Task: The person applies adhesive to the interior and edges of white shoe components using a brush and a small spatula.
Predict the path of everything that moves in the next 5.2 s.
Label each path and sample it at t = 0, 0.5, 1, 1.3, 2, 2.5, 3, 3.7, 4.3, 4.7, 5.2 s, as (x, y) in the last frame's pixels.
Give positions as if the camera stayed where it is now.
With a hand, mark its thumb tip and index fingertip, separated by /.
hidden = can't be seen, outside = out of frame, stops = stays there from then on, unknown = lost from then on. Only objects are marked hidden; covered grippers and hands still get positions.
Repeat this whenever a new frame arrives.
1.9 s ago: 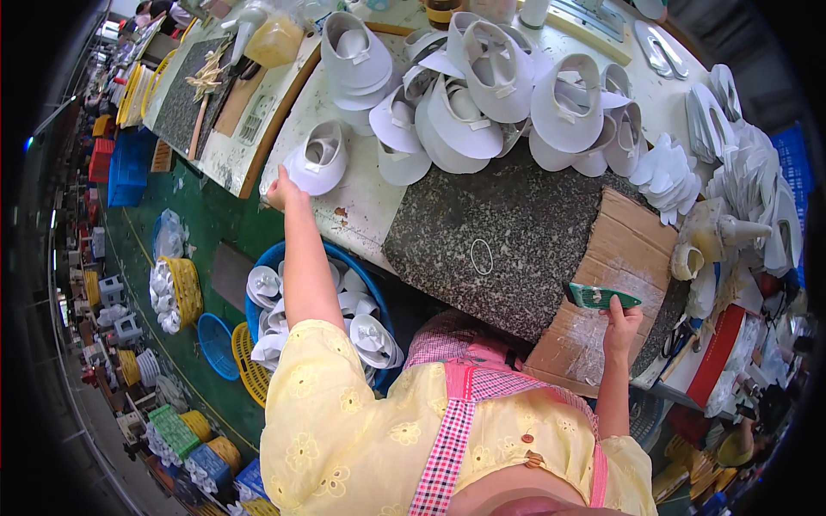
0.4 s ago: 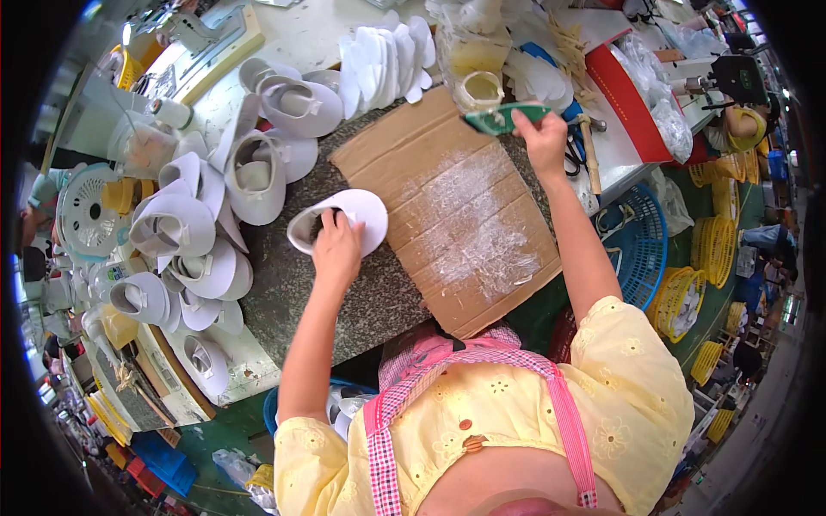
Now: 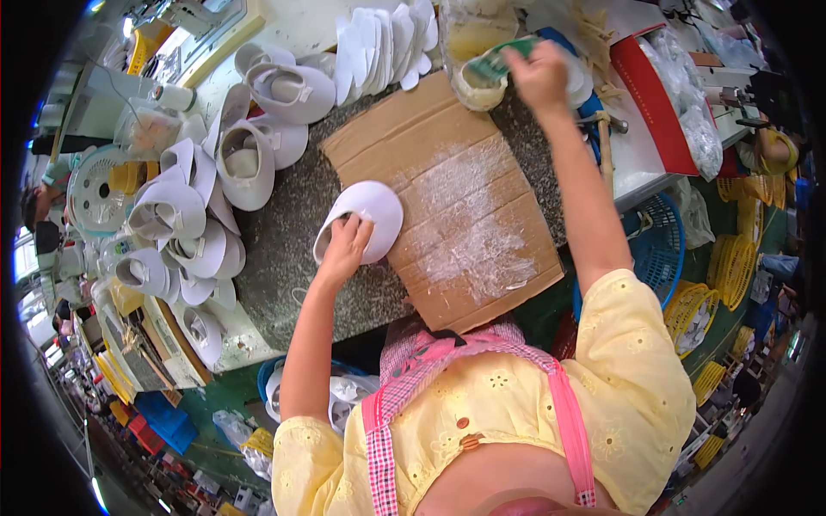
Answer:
green brush: (501, 61) (437, 179) (402, 176) (430, 206) (422, 214) (523, 63) (425, 177) (401, 185) (437, 174) (434, 221) (490, 126)
white shoe upper: (360, 222) (386, 210) (387, 213) (382, 212) (354, 201) (344, 190) (391, 209) (375, 208) (373, 194) (372, 204) (341, 197)
left hand: (372, 227)/(362, 221) (352, 188)/(393, 212) (357, 201)/(386, 213) (394, 264)/(388, 229) (291, 226)/(341, 189) (384, 223)/(368, 207) (335, 198)/(392, 186) (271, 208)/(368, 178) (354, 170)/(378, 190) (327, 164)/(389, 177) (367, 177)/(351, 195)
right hand: (508, 54)/(517, 55) (448, 167)/(446, 163) (419, 178)/(414, 175) (442, 197)/(438, 193) (430, 220)/(427, 215) (518, 73)/(520, 70) (446, 149)/(446, 148) (423, 188)/(418, 185) (450, 172)/(449, 168) (447, 208)/(444, 204) (502, 125)/(500, 120)

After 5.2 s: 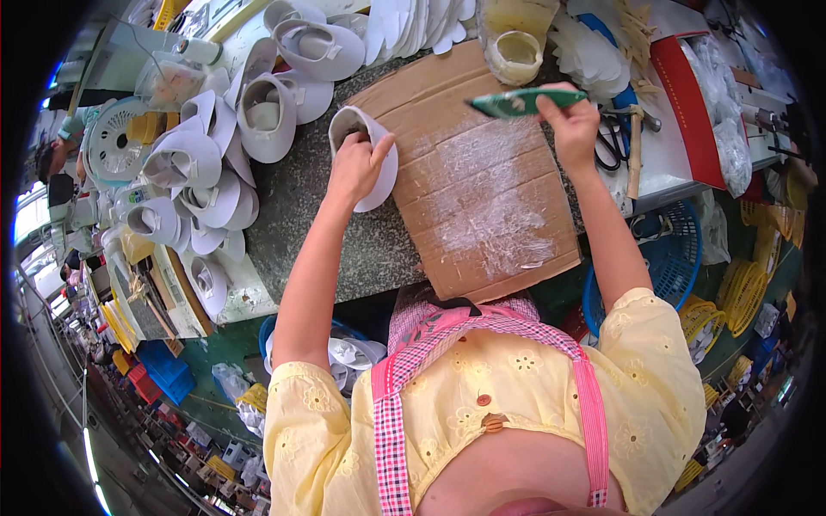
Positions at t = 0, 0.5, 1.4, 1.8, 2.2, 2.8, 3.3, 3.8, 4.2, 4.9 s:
green brush: (523, 102) (532, 51) (405, 216) (442, 169) (450, 176) (436, 209) (395, 191) (408, 183) (441, 154) (468, 100)
white shoe upper: (363, 156) (363, 166) (398, 165) (408, 159) (443, 156) (428, 170) (411, 174) (409, 169) (428, 128) (457, 114)
left hand: (392, 139)/(373, 156) (354, 217)/(355, 199) (356, 188)/(361, 195) (369, 189)/(363, 197) (407, 189)/(397, 195) (391, 210)/(385, 222) (383, 207)/(390, 215) (375, 195)/(381, 205) (412, 121)/(400, 127) (454, 73)/(440, 76)
right hand: (535, 102)/(534, 97) (540, 49)/(546, 45) (401, 199)/(383, 180) (445, 165)/(433, 154) (463, 171)/(452, 166) (450, 194)/(445, 192) (405, 189)/(399, 184) (417, 187)/(413, 181) (451, 151)/(442, 141) (467, 104)/(465, 92)

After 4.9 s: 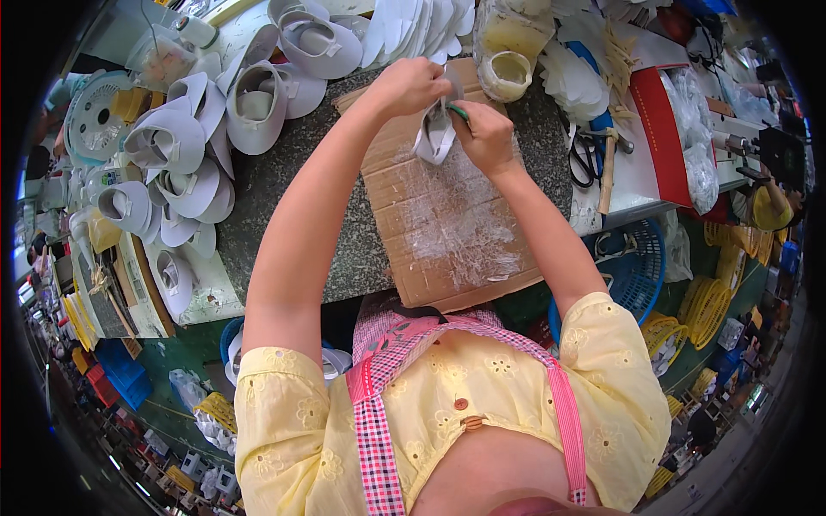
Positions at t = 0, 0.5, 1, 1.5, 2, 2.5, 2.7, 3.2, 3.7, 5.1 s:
green brush: (457, 111) (467, 116) (571, 115) (427, 132) (399, 146) (476, 122) (548, 89) (527, 74) stops
white shoe upper: (436, 126) (437, 111) (245, 66) (254, 108) stops
small bunch of white shoe uppers: (174, 281) (174, 281) (174, 281) (174, 282) (167, 281) (153, 293) (153, 293) hidden hidden hidden
bundle of beige straps: (614, 248) (614, 248) (614, 248) (614, 248) (614, 248) (614, 248) (614, 248) (614, 248) (578, 284) (656, 373)
left hand: (446, 85)/(431, 87) (439, 77)/(426, 80) (196, 153)/(189, 152) (179, 295)/(165, 296) (157, 283)/(145, 287) (144, 236)/(128, 233) (174, 252)/(157, 246) (297, 239)/(283, 219) (561, 257)/(579, 251) (568, 325)/(590, 294)
right hand: (454, 115)/(454, 103) (467, 127)/(459, 116) (590, 120)/(588, 117) (459, 118)/(458, 115) (431, 134)/(432, 131) (501, 115)/(512, 96) (562, 82)/(571, 76) (584, 247)/(586, 243) (567, 297)/(588, 302) (677, 392)/(678, 389)

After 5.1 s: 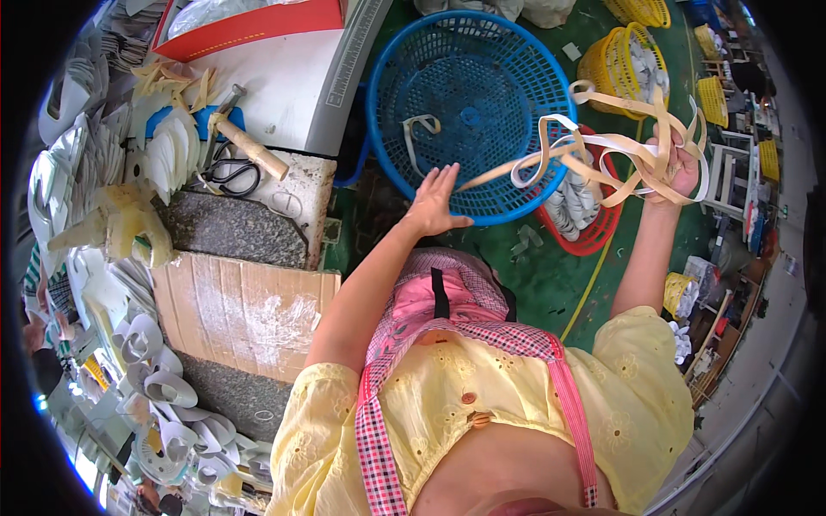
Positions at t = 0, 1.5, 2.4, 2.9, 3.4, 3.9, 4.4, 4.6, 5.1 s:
round blue plastic basket: (471, 116) (471, 116) (471, 116) (471, 116) (471, 116) (472, 115) (494, 115) (539, 71) outside
bundle of beige straps: (626, 152) (450, 223) (420, 150) (271, 50) (219, 104) (232, 87) stops
short white strap: (418, 135) (418, 135) (458, 113) hidden hidden hidden hidden hidden hidden
left hand: (468, 221)/(454, 165) (404, 256)/(395, 266) (378, 308)/(372, 296) (353, 299)/(347, 286) (353, 323)/(346, 313) (368, 309)/(363, 297) (401, 293)/(399, 280) (392, 305)/(387, 290) (277, 449)/(262, 439)
right hand: (681, 153)/(679, 144) (448, 207)/(455, 217) (412, 161)/(414, 160) (205, 66)/(222, 59) (228, 80)/(230, 74) (480, 204)/(468, 214) (546, 207)/(542, 197) (592, 217)/(582, 197) (391, 162)/(362, 96)

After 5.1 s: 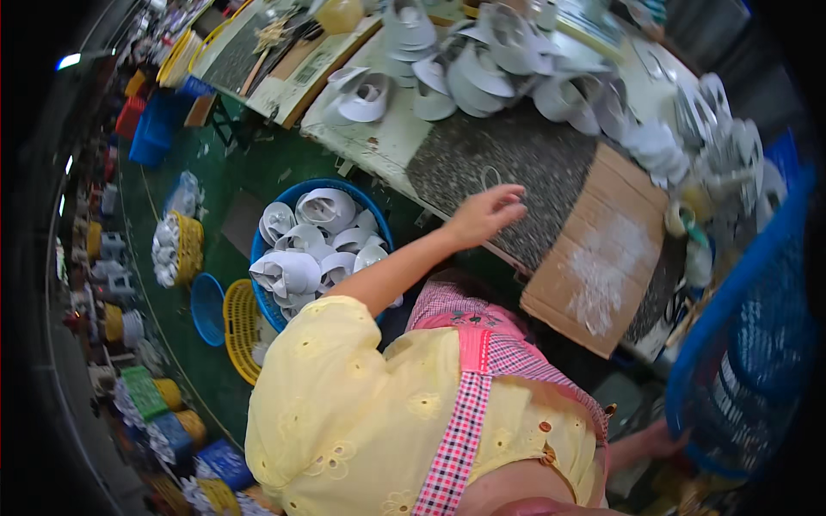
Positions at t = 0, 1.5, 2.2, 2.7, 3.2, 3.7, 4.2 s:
small bunch of white shoe uppers: (359, 97) (218, 69) (320, 110) (321, 110) (349, 114) stops
tall stack of white shoe uppers: (408, 36) (408, 36) (408, 36) (408, 36) (416, 22) (416, 27) (465, 0)
round blue plastic basket: (749, 342) (471, 59) (331, 100) (330, 101) (336, 116) (336, 123) (361, 115)
left hand: (524, 212)/(523, 189) (183, 104)/(197, 91) (296, 124)/(284, 118) (301, 103)/(289, 95) (258, 190)/(233, 190) (252, 199)/(234, 197) (269, 189)/(254, 181)
right hand: (688, 427)/(696, 414) (531, 161)/(540, 149) (406, 123)/(408, 124) (427, 97)/(437, 98) (430, 33)/(443, 42) (427, 43)/(441, 38) outside

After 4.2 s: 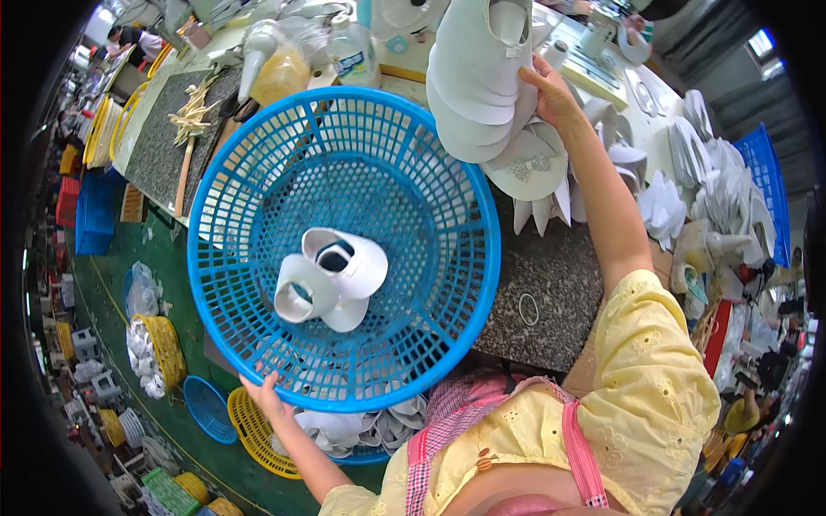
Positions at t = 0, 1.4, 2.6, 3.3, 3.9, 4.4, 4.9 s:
green brush: (694, 287) (694, 287) (682, 301) (637, 283) (695, 282) (651, 288) (649, 320)
tall stack of white shoe uppers: (480, 77) (600, 158) stops
round blue plastic basket: (343, 248) (447, 260) stops
white shoe upper: hidden hidden (603, 293) (607, 297) (624, 268) (622, 291) (623, 286)
left hand: (273, 375)/(245, 361) (610, 183)/(618, 162) (609, 310)/(600, 294) (605, 307)/(603, 296) (620, 308)/(622, 284) (630, 274)/(614, 284) (628, 269)/(618, 279)
right hand: (518, 67)/(513, 51) (632, 308)/(639, 291) (694, 302)/(690, 297) (643, 286)/(643, 282) (705, 281)/(706, 278) (659, 287)/(661, 282) (661, 312)/(662, 308)

